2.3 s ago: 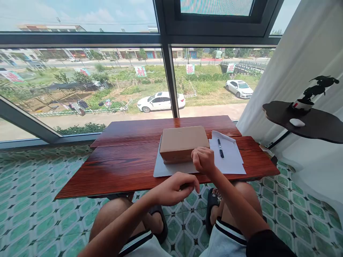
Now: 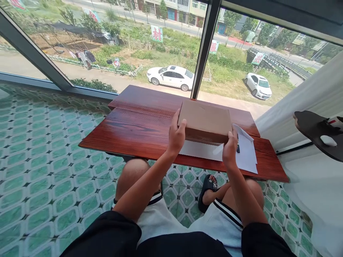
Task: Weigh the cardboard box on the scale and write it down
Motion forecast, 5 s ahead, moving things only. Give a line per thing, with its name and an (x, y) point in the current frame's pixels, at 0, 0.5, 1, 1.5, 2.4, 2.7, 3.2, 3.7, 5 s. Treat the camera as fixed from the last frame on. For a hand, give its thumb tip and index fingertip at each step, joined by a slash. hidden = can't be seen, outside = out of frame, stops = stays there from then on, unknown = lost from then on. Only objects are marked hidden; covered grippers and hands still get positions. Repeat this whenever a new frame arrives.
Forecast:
brown cardboard box: (205, 122) (184, 113) (157, 109) (150, 112) (151, 117) (150, 117) (149, 118) (147, 119) (156, 120)
left hand: (184, 120)/(182, 109) (158, 109)/(158, 99) (130, 104)/(126, 97) (125, 107)/(121, 100) (125, 111)/(123, 103) (124, 112)/(122, 104) (123, 115)/(122, 107) (123, 117)/(117, 105) (214, 172)/(215, 170)
right hand: (231, 133)/(229, 122) (211, 122)/(207, 112) (183, 115)/(183, 108) (168, 117)/(175, 112) (163, 123)/(175, 115) (162, 124)/(174, 115) (159, 125)/(171, 115) (158, 125)/(172, 115) (214, 148)/(221, 153)

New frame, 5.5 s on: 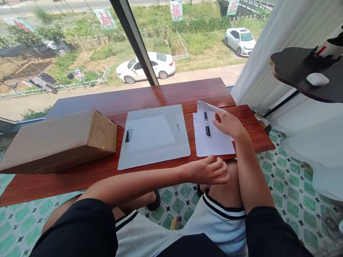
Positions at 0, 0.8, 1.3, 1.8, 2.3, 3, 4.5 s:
black pen: (207, 123) (208, 122) (218, 114) (219, 115) (219, 114) (219, 112) (201, 114)
left hand: (218, 174)/(226, 173) (219, 167)/(226, 163) stops
right hand: (213, 120)/(217, 120) (209, 118)/(205, 114) (211, 106)/(209, 111) (205, 113)/(209, 120) (206, 113)/(210, 120) (206, 114)/(211, 120) (211, 117)/(208, 113)

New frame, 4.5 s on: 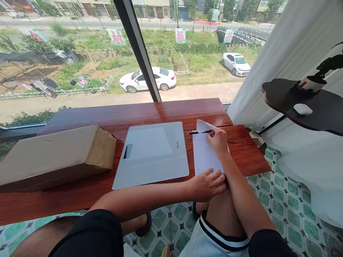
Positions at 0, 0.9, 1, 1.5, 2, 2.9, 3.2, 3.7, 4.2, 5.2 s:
brown cardboard box: (59, 157) (59, 157) (59, 157) (59, 157) (59, 157) (59, 157) (59, 157) outside outside outside
black pen: (200, 132) (203, 127) (203, 127) (202, 126) (201, 126) (202, 125) (207, 128) stops
left hand: (217, 189)/(222, 184) (218, 189)/(220, 186) (218, 189)/(220, 185) (215, 195)/(222, 191) (145, 166)/(154, 155) outside outside (16, 171)/outside (15, 173)/(16, 169) outside
right hand: (210, 135)/(208, 131) (210, 131)/(209, 127) (210, 131)/(209, 126) (212, 131)/(211, 129) (208, 133)/(206, 134) (183, 133)/(183, 137) (132, 140)/(131, 136) (87, 152)/(114, 134) (82, 157)/(102, 139) (74, 161)/(93, 142)

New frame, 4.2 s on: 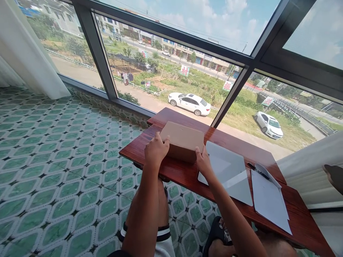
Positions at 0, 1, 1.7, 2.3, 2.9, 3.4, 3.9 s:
brown cardboard box: (181, 141) (180, 141) (186, 139) (202, 142) (225, 148) (244, 157) (249, 161)
left hand: (167, 137)/(160, 134) (165, 137)/(157, 133) (170, 136)/(160, 129) (187, 139)/(174, 130) (210, 150)/(200, 136) (226, 161)/(219, 146) (224, 154)/(224, 150)
right hand: (197, 147)/(199, 141) (196, 148)/(197, 140) (202, 155)/(204, 142) (213, 165)/(217, 148) (235, 174)/(240, 159) (256, 184)/(260, 168) (261, 186)/(264, 171)

